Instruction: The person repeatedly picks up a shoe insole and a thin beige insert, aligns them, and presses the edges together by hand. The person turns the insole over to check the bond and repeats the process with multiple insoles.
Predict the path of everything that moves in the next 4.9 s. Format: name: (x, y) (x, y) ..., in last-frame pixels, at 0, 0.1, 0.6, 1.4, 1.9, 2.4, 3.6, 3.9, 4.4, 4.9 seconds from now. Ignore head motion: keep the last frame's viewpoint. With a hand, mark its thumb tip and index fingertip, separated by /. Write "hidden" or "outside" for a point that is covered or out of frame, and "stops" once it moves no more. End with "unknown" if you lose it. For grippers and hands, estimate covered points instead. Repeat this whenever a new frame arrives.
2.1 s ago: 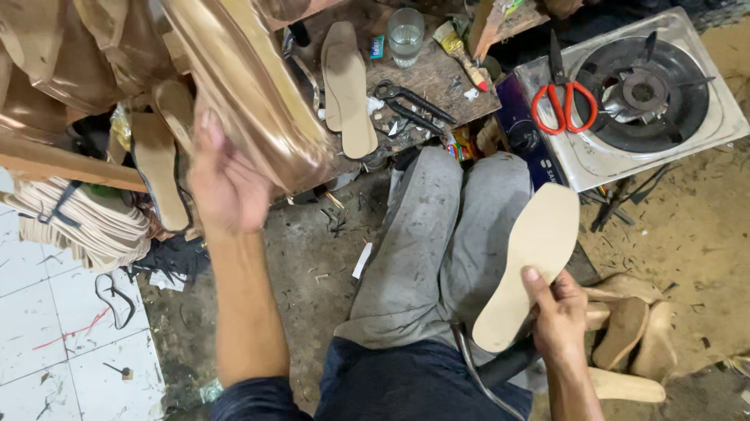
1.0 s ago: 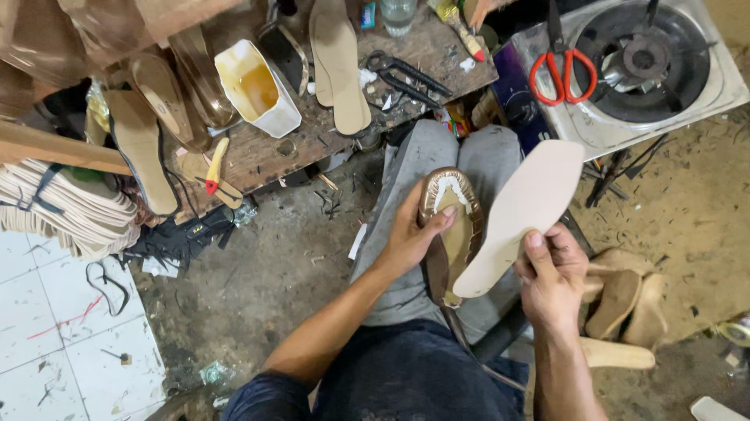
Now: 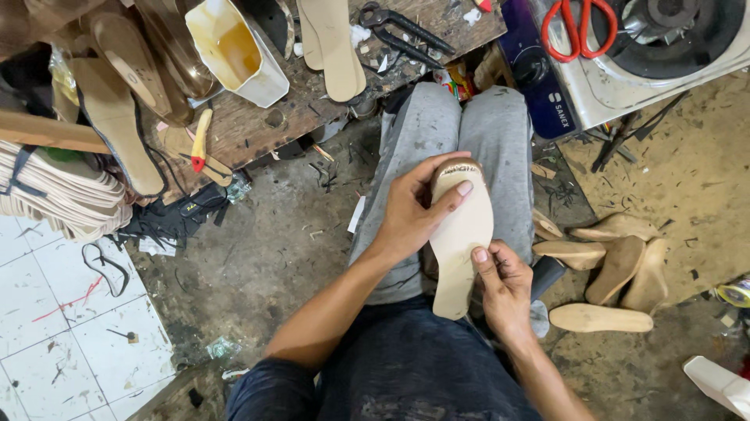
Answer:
beige sole-shaped insert: (461, 246) (462, 245) (461, 243) (454, 159) (376, 100) (371, 101) (451, 160) (466, 173) (464, 167) (461, 129)
bronze shoe on a last: (434, 240) (434, 239) (432, 239) (419, 103) (373, 126) (370, 129) (425, 178) (441, 185) (440, 170) (439, 155)
left hand: (468, 189)/(469, 157) (469, 188)/(468, 157) (468, 184)/(466, 157) (445, 100)/(442, 57) (321, 34)/(312, 14) (303, 46)/(293, 27) (441, 90)/(446, 68) (479, 109)/(483, 84) (451, 166)/(467, 123) (472, 174)/(474, 123)
right hand: (477, 251)/(470, 257) (478, 251)/(471, 256) (478, 248)/(469, 254) (475, 171)/(472, 185) (413, 194)/(433, 154) (423, 188)/(474, 140) (444, 245)/(461, 195) (445, 247)/(470, 167) (438, 246)/(464, 168) (506, 185)/(504, 158)

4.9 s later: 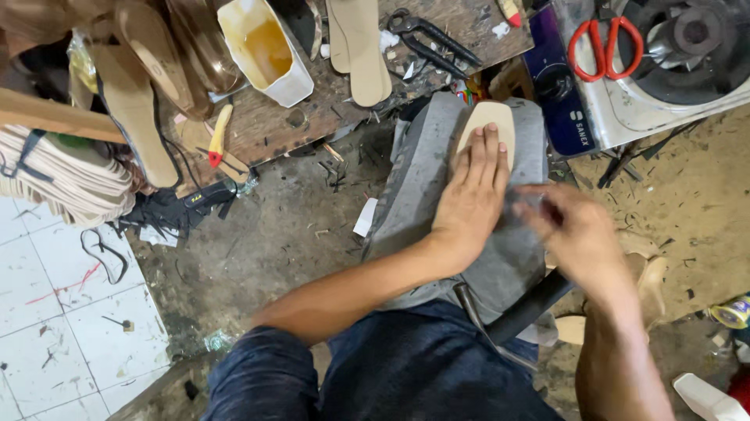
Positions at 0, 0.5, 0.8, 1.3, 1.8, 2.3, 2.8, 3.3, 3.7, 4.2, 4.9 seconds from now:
beige sole-shaped insert: (483, 146) (492, 139) (491, 136) (471, 196) (471, 152) (488, 133) (486, 133) (482, 133) (483, 151) (483, 164) (479, 166)
bronze shoe on a last: (459, 170) (455, 227) (458, 230) (459, 208) (456, 178) (459, 166) (459, 162) hidden hidden hidden hidden
thin marking pen: hidden hidden hidden hidden hidden (473, 70) (511, 98) (530, 115) (510, 205) (486, 252) (462, 279)
left hand: (491, 190)/(497, 141) (516, 251)/(521, 234) (514, 254)/(520, 247) (480, 211)/(509, 188) (498, 189)/(517, 151) (496, 189)/(511, 155) (494, 183)/(506, 149) (486, 183)/(501, 144) (493, 176)/(501, 145) (485, 177)/(501, 142) (485, 172)/(500, 138)
right hand: (527, 205)/(526, 179) (448, 219)/(446, 203) (443, 216)/(444, 199) (452, 163)/(454, 151) (466, 101)/(478, 99) (486, 76)/(496, 80) (525, 73)/(528, 84) (546, 102)/(543, 118) (522, 212)/(519, 217) (488, 270)/(489, 264) (455, 298)/(460, 290)

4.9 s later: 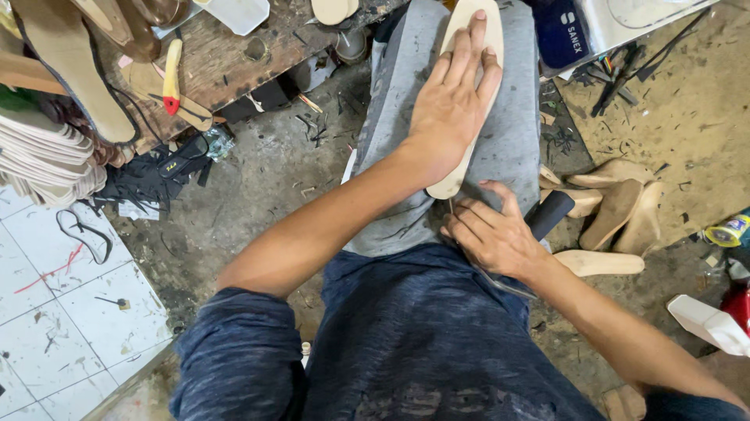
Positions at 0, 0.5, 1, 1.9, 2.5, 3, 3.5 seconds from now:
beige sole-shaped insert: (463, 82) (471, 68) (470, 79) (517, 113) (522, 105) stops
bronze shoe on a last: hidden hidden hidden (436, 67) (394, 39) (403, 40) (402, 39)
left hand: (470, 89)/(485, 47) (468, 90)/(487, 45) (465, 92)/(491, 48) outside outside outside outside
right hand: (445, 228)/(450, 219) (423, 218)/(417, 207) (425, 193)/(428, 181) (507, 141)/(536, 104) (504, 142)/(509, 120) (494, 147)/(496, 127) (438, 148)/(473, 79)

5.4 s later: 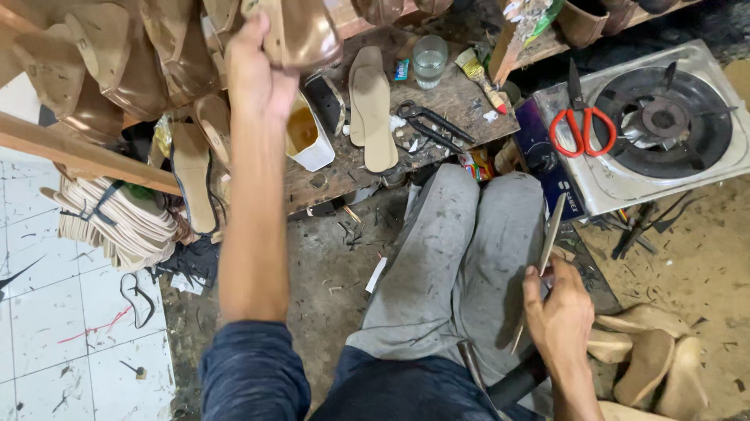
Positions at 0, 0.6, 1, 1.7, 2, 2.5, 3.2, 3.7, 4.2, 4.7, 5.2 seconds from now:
beige sole-shaped insert: (540, 267) (543, 268) (541, 264) (476, 315) (465, 316) (454, 315) (450, 312) (389, 186) (382, 179) stops
bronze shoe on a last: hidden (492, 287) (459, 283) (439, 291) (438, 275) (435, 263) (431, 259) (414, 183) (407, 178) stops
right hand: (531, 269)/(550, 254) (538, 282)/(547, 268) (548, 281)/(545, 281) (491, 322)/(486, 330) (482, 328)/(476, 332) (469, 325)/(464, 329) (466, 319)/(463, 325) (424, 266)/(438, 231) (427, 252)/(437, 230) (429, 254)/(446, 230) (428, 254)/(458, 222)

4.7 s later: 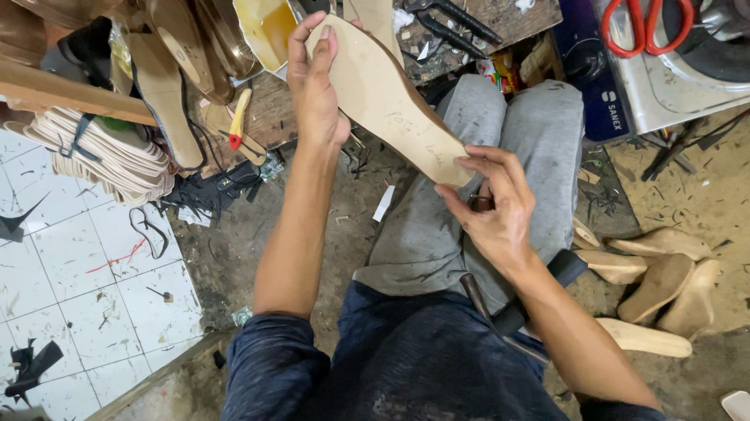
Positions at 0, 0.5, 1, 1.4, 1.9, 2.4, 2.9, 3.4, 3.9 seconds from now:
beige sole-shaped insert: (387, 99) (387, 100) (388, 100) (402, 104) (491, 176) (492, 168) (489, 168) (493, 158) (499, 136)
bronze shoe on a last: (415, 94) (414, 93) (416, 94) (436, 103) (464, 198) (464, 184) (460, 184) (464, 175) (468, 166)
left hand: (328, 36)/(322, 16) (330, 37)/(323, 16) (332, 35)/(326, 14) (356, 34)/(352, 8) (511, 119)/(518, 83) (522, 114)/(506, 59) (522, 117)/(523, 72) (475, 189)/(500, 138) (508, 184)/(519, 137)
right hand: (442, 189)/(464, 160) (441, 189)/(479, 150) (442, 193)/(456, 176) (456, 210)/(461, 195) (476, 252)/(498, 186) (465, 246)/(501, 172) (462, 244)/(500, 171) (466, 246)/(499, 176) (581, 164)/(571, 160)

